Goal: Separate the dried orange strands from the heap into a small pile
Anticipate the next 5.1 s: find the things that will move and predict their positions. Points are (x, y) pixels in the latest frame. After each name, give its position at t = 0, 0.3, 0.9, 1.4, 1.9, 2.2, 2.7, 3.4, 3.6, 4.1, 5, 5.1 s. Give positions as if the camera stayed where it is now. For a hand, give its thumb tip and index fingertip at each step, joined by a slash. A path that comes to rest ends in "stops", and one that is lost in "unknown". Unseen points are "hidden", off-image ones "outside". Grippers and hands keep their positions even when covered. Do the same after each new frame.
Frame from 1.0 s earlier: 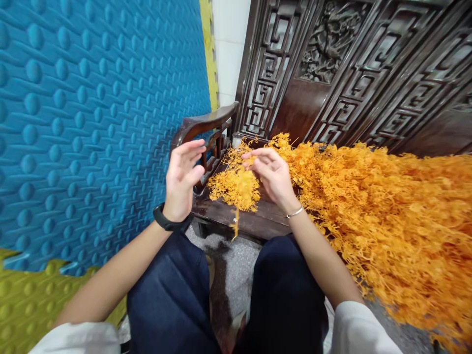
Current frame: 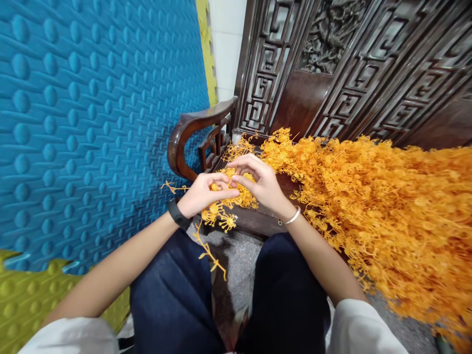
orange branched stem with sprigs: (211, 211) (209, 212) (211, 207) (221, 219) (221, 218) (217, 208) (217, 194) (217, 189) (218, 186) (215, 211) (203, 194) (201, 191)
left hand: (241, 192)/(236, 189) (237, 183)/(235, 191) (234, 181)/(230, 184) (240, 191)/(239, 201) (237, 186)/(237, 192) (225, 180)/(229, 183) (225, 189)/(222, 175) (228, 178)/(227, 173) (236, 188)/(235, 184) (234, 190)/(230, 195) (209, 175)/(210, 179) (208, 171)/(208, 176)
right hand: (233, 177)/(228, 170) (232, 181)/(228, 165) (232, 177)/(234, 174) (251, 158)/(255, 159) (248, 172)/(252, 171) (239, 175)/(240, 175) (231, 172)/(226, 168) (233, 179)/(229, 176) (233, 177)/(232, 175) (266, 147)/(265, 149) (227, 178)/(222, 176) (223, 174)/(221, 174)

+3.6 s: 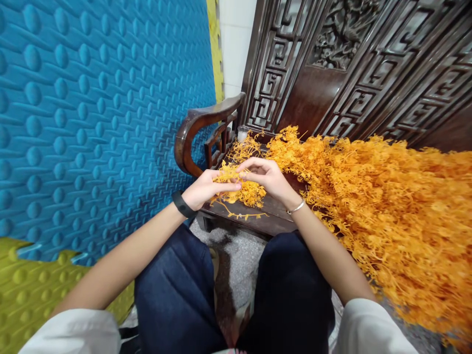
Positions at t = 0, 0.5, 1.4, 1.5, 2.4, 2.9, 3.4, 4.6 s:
orange branched stem with sprigs: (225, 184) (221, 209) (209, 191) (207, 188) (222, 190) (226, 186) (222, 188) (217, 191)
left hand: (243, 186)/(242, 182) (240, 188)/(236, 193) (216, 172)/(216, 177) (214, 168)/(214, 173) (238, 190)/(237, 176) (244, 186)/(238, 176) (237, 188)/(238, 184) (241, 180)/(236, 183)
right hand: (241, 175)/(239, 173) (274, 144)/(273, 147) (233, 175)/(227, 173) (229, 171)/(226, 172) (231, 177)/(240, 177) (239, 171)/(247, 171) (236, 178)/(244, 178) (240, 178)/(247, 166)

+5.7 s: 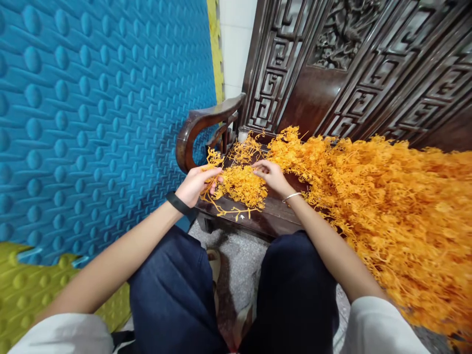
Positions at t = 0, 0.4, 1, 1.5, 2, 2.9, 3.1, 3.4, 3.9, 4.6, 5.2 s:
orange branched stem with sprigs: (213, 184) (218, 182) (221, 185) (213, 182) (208, 180) (211, 177) (218, 177) (219, 185) (226, 193) stops
left hand: (223, 171)/(223, 173) (226, 168)/(229, 168) (234, 173)/(228, 176) (226, 166)/(218, 173) (214, 162)/(216, 168) (220, 163)/(221, 163) (231, 178)/(226, 172) (231, 196)/(229, 187) (238, 202)/(237, 191) (242, 203)/(240, 189) (241, 201)/(234, 189)
right hand: (252, 172)/(252, 169) (239, 171)/(235, 167) (232, 175)/(234, 178) (247, 158)/(248, 162) (240, 171)/(243, 168) (224, 188)/(224, 182) (226, 182)/(230, 179) (226, 186)/(228, 184) (238, 193)/(238, 187) (242, 196)/(240, 191) (239, 195)/(243, 198)

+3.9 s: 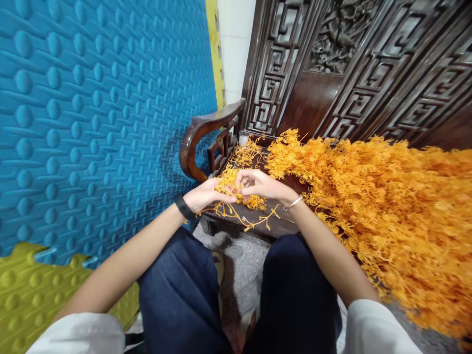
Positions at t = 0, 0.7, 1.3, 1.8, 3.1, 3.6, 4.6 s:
orange branched stem with sprigs: (227, 195) (232, 195) (230, 196) (231, 193) (226, 187) (225, 181) (219, 194)
left hand: (239, 202)/(239, 193) (243, 203)/(241, 191) (242, 202)/(235, 190) (239, 198)/(234, 187) (236, 185)/(233, 182) (239, 178)/(236, 175) (235, 182)/(229, 188)
right hand: (239, 194)/(239, 188) (243, 197)/(241, 192) (240, 196)/(245, 198) (241, 191)/(247, 192) (234, 176)/(236, 179) (238, 174)/(242, 178) (263, 160)/(266, 165)

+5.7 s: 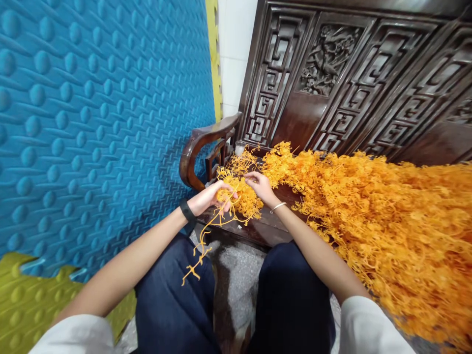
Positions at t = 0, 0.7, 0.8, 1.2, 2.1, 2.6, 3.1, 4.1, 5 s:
orange branched stem with sprigs: (218, 211) (221, 208) (221, 209) (222, 201) (221, 212) (222, 219) (225, 204) (208, 213) (211, 207)
left hand: (230, 186)/(236, 197) (241, 193)/(242, 196) (239, 188)/(242, 195) (230, 180)/(233, 184) (241, 202)/(240, 186) (243, 203)/(241, 194) (239, 202)/(234, 201) (231, 194)/(225, 203) (234, 193)/(230, 190)
right hand: (245, 180)/(243, 177) (236, 190)/(245, 188) (237, 190)/(244, 188) (240, 185)/(240, 183) (242, 195)/(242, 190) (248, 195)/(244, 193) (240, 206)/(240, 196) (258, 182)/(261, 181) (246, 177)/(244, 176)

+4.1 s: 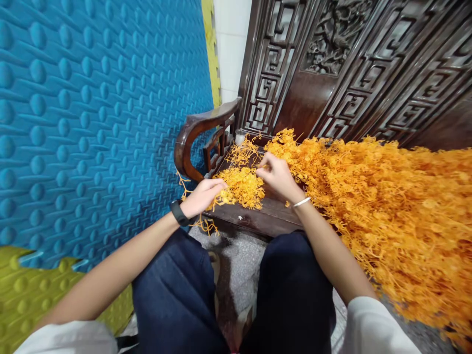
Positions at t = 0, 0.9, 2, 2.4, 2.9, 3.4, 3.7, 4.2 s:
orange branched stem with sprigs: (205, 205) (208, 199) (206, 201) (208, 205) (213, 207) (216, 202) (216, 201) (206, 200)
left hand: (229, 185)/(223, 194) (231, 184)/(228, 181) (240, 196)/(231, 198) (236, 188)/(227, 199) (236, 188)/(223, 196) (233, 177)/(223, 187) (230, 174)/(222, 185) (229, 178)/(220, 187)
right hand: (258, 172)/(261, 170) (245, 167)/(243, 166) (233, 188)/(233, 186) (236, 183)/(235, 181) (238, 187)/(238, 184) (238, 176)/(236, 177) (234, 174)/(231, 178) (262, 159)/(263, 159)

